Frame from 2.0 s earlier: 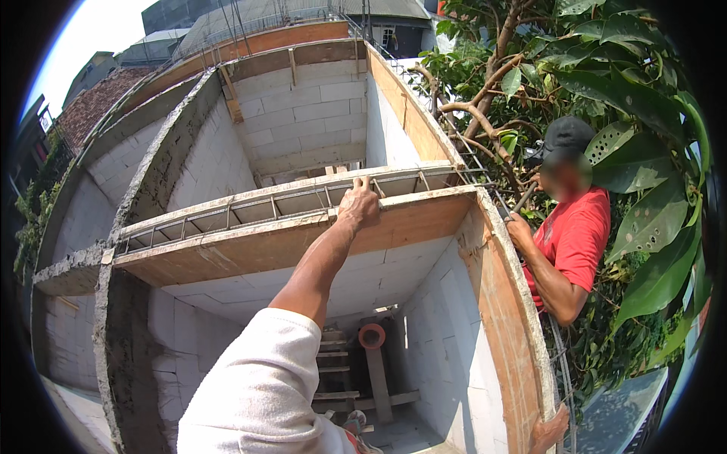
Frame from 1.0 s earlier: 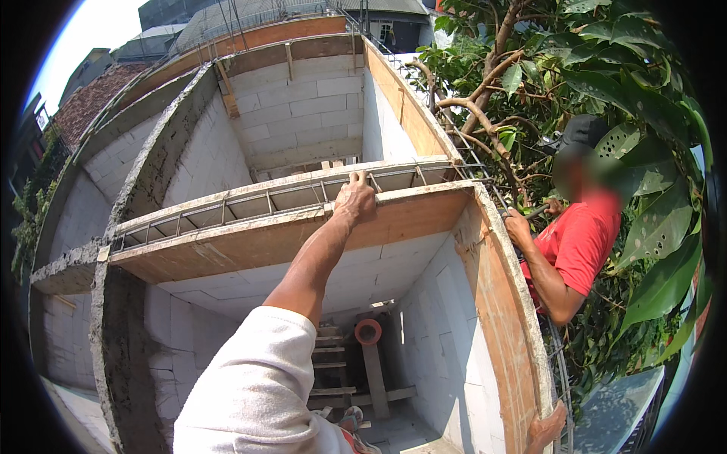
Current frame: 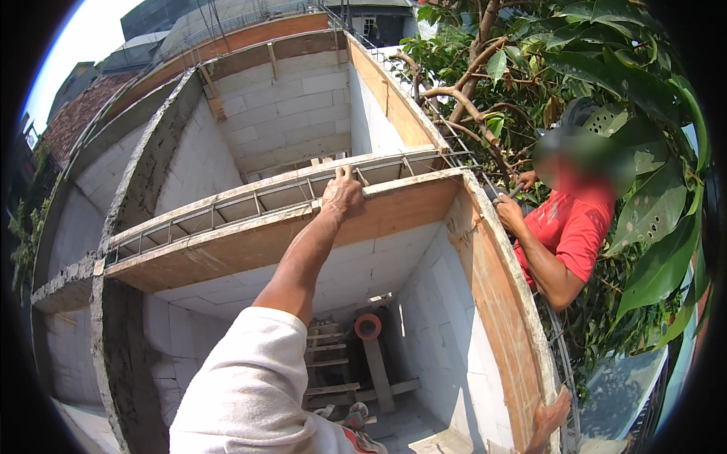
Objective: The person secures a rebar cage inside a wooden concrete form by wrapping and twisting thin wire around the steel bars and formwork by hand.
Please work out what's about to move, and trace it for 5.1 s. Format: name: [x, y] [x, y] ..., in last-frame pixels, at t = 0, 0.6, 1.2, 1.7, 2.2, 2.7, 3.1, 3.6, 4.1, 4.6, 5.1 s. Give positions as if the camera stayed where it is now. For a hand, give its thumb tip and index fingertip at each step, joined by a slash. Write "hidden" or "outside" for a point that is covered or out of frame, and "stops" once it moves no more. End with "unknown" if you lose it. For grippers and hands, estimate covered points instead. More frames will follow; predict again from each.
left hand: [355, 204]/[350, 193] [354, 202]/[348, 193] [357, 195]/[343, 189] [354, 194]/[340, 188] [354, 191]/[342, 183] [355, 193]/[342, 184] [349, 192]/[339, 182] [357, 192]/[343, 184] [359, 197]/[348, 189] stops

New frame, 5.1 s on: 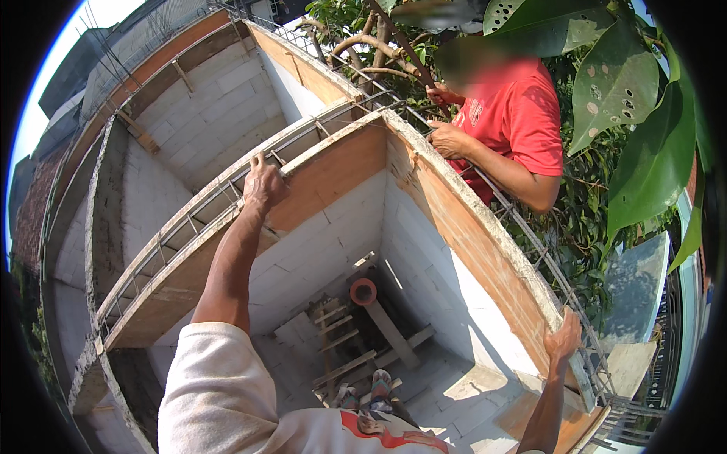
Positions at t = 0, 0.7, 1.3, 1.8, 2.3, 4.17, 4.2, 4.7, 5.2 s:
left hand: [286, 179]/[275, 174] [274, 176]/[261, 172] [252, 183]/[251, 170] [263, 185]/[257, 170] [271, 186]/[261, 173] [278, 171]/[265, 162] stops
right hand: [549, 326]/[569, 308] [544, 334]/[565, 308] [541, 356]/[557, 325] [542, 351]/[558, 322] [542, 344]/[559, 318] [558, 326]/[573, 304] stops

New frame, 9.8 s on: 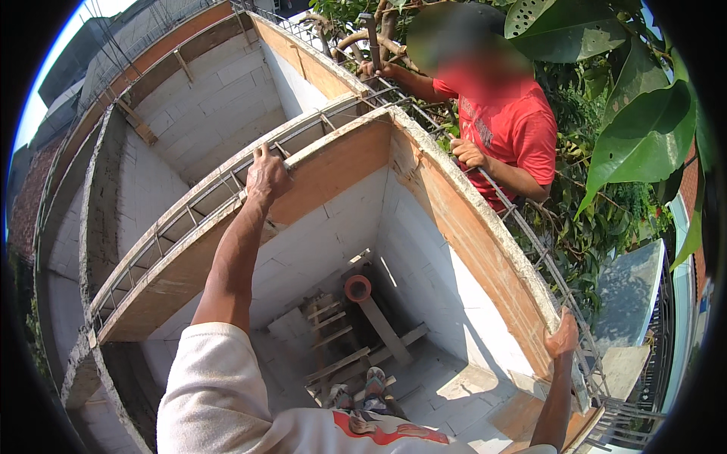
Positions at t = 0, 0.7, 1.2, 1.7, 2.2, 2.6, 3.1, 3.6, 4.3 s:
left hand: [286, 177]/[276, 169] [268, 166]/[257, 158] [267, 167]/[255, 160] [282, 173]/[271, 166] [289, 171]/[272, 169] [289, 170]/[271, 168] [287, 172]/[273, 170] stops

